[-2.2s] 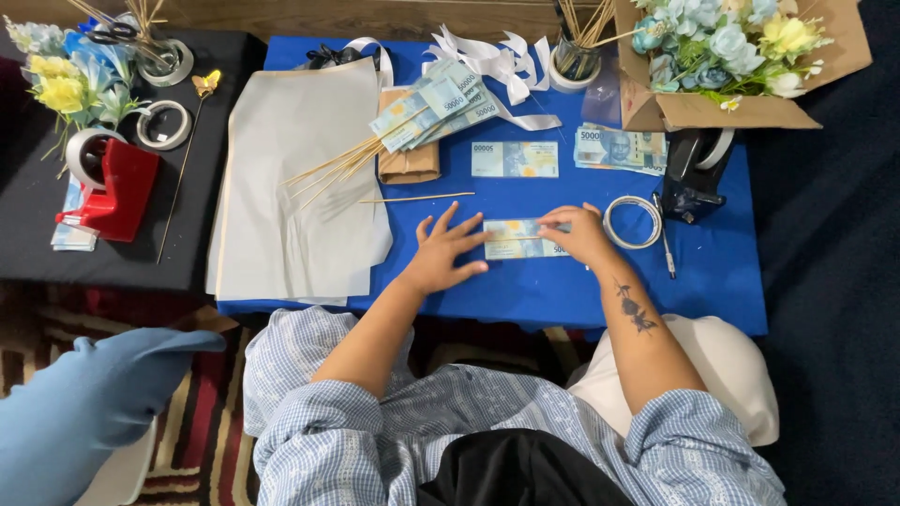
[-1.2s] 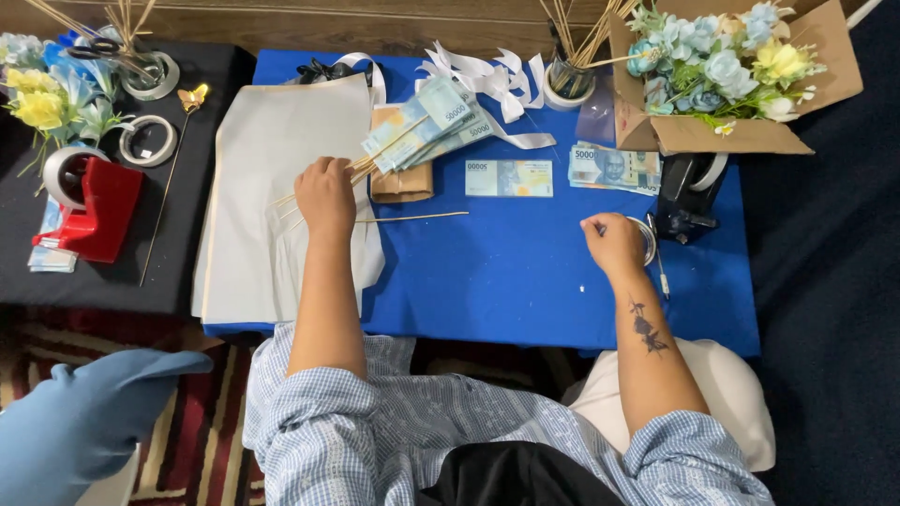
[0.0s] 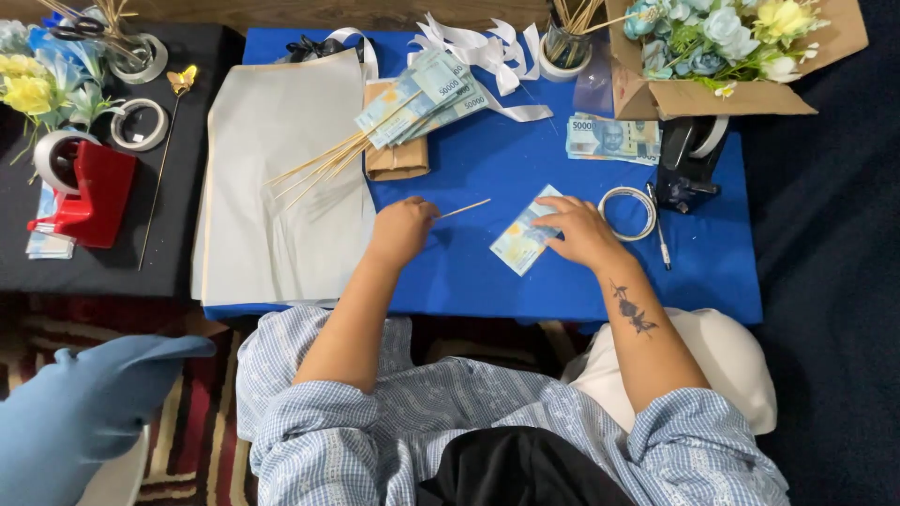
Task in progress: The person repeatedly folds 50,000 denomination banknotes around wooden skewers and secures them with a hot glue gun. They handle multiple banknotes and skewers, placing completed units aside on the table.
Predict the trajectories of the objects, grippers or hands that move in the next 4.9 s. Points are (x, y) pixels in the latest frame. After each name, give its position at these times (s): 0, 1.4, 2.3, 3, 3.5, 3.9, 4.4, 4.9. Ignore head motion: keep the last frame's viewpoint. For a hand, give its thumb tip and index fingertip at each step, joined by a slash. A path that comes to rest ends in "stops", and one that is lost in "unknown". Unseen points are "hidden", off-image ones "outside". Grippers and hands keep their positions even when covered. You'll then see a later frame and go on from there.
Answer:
wooden skewer: (442, 216) (469, 230) stops
left hand: (429, 222)/(432, 219) (474, 235)/(480, 238) (474, 234)/(483, 235) (472, 236)/(486, 231) (472, 236)/(485, 229) (470, 229)/(482, 234) stops
right hand: (552, 242)/(536, 227) (549, 247)/(544, 225) (550, 250)/(546, 226) (738, 168)/(722, 173) (719, 167)/(717, 173) (704, 187)/(703, 197) (695, 193)/(697, 203) (700, 193)/(694, 202)

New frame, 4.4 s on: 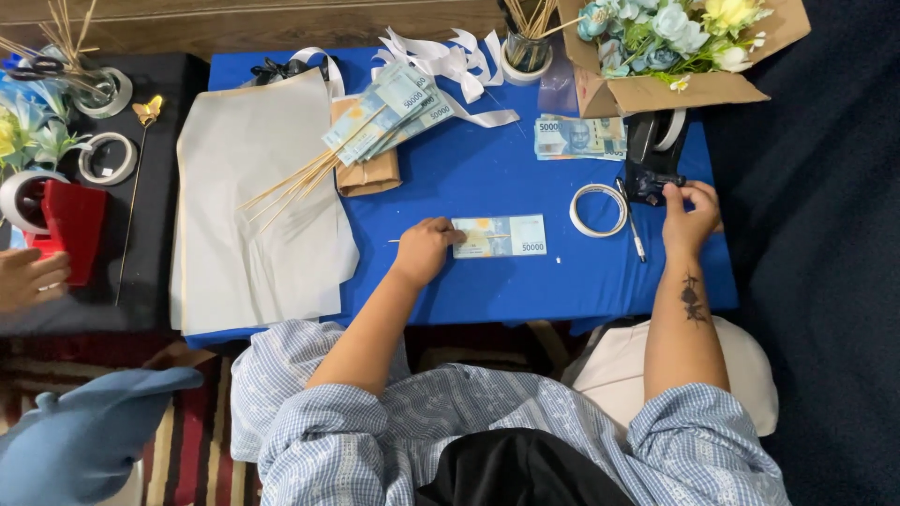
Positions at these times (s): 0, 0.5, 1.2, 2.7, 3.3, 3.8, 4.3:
right hand: (667, 185)/(670, 195) (672, 185)/(666, 194) (671, 180)/(665, 187) (670, 194)/(678, 197) (683, 188)/(689, 183) (562, 221)/(573, 176) (513, 227)/(526, 204)

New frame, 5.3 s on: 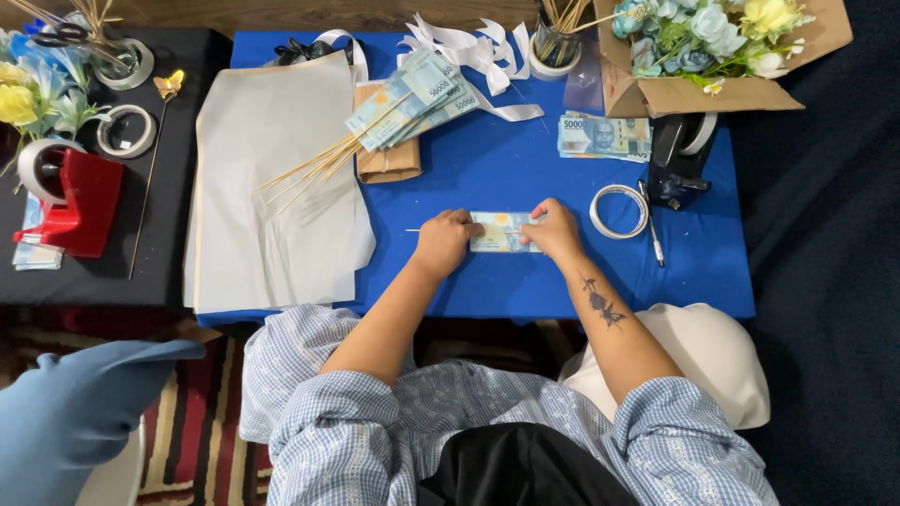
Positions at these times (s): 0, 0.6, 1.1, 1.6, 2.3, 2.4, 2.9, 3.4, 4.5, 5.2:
right hand: (527, 232)/(533, 220) (522, 230)/(529, 234) (527, 226)/(520, 223) (518, 232)/(521, 231) (524, 244)/(523, 220) (523, 236)/(524, 226) (520, 232)/(522, 225) (577, 189)/(580, 178) (691, 184)/(693, 190) (685, 190)/(693, 195)

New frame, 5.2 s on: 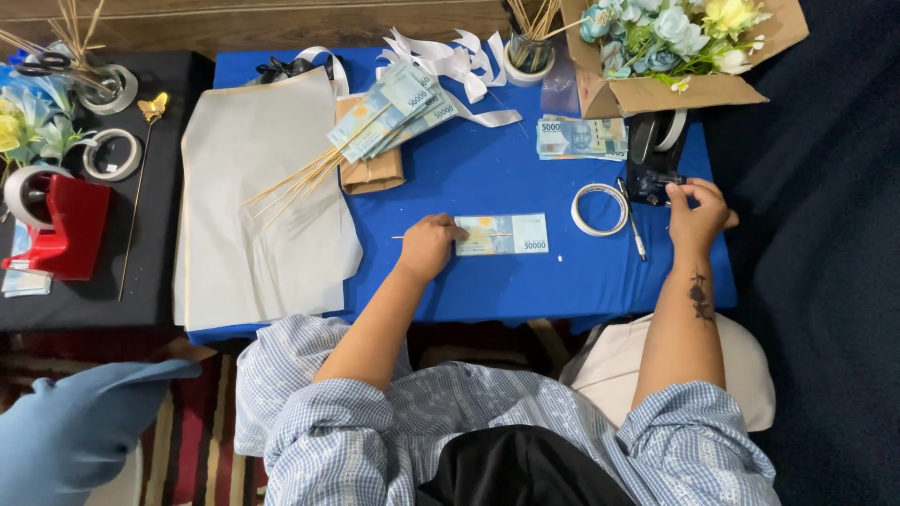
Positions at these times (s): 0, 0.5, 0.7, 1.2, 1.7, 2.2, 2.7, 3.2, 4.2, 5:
left hand: (449, 233)/(464, 240) (449, 233)/(463, 239) (450, 234)/(463, 239) (450, 235)/(456, 217) (452, 238)/(452, 219) (453, 239)/(450, 218) (453, 240)/(449, 220) (459, 244)/(449, 221) (459, 249)/(449, 222) (459, 252)/(459, 230)
right hand: (666, 186)/(674, 190) (658, 184)/(665, 171) (628, 181)/(635, 167) (487, 215)/(504, 187) (464, 238)/(472, 213) (467, 239)/(471, 212) (469, 241)/(468, 209) (469, 244)/(465, 198) (467, 234)/(471, 245) (470, 234)/(462, 235)

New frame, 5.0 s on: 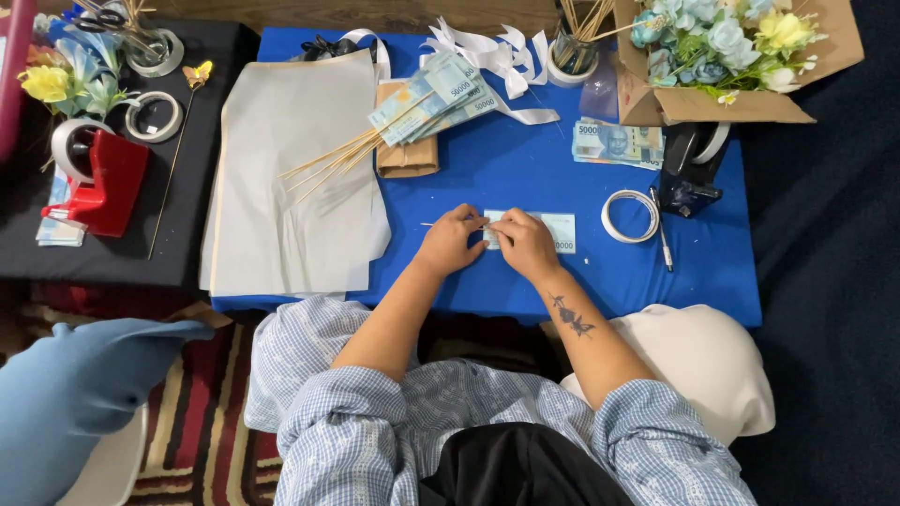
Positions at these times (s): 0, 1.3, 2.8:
blue 50,000 banknote: (530, 232) (527, 229) (415, 86)
wooden skewer: (480, 226) (479, 227) (362, 124)
left hand: (484, 245)/(486, 223) (500, 281)/(504, 231) (349, 132)/(345, 130)
right hand: (498, 227)/(489, 228) (522, 280)/(527, 232) (577, 214)/(572, 220)

